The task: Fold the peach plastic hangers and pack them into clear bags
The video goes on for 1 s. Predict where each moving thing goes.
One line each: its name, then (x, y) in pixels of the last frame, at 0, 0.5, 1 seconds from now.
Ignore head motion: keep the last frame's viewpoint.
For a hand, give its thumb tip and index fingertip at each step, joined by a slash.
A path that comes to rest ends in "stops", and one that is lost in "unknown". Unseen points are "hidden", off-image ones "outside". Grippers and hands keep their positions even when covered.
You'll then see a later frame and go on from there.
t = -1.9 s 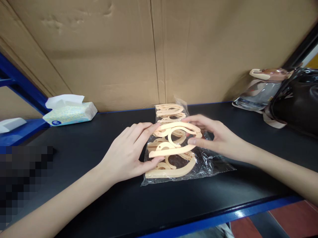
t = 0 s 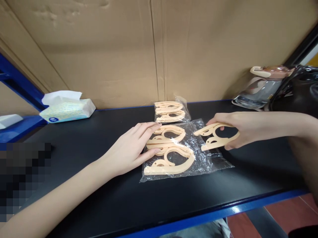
folded peach plastic hanger: (218, 136) (196, 140) (187, 140)
right hand: (223, 142)/(208, 128) (200, 153)/(185, 134) (195, 154)/(178, 128)

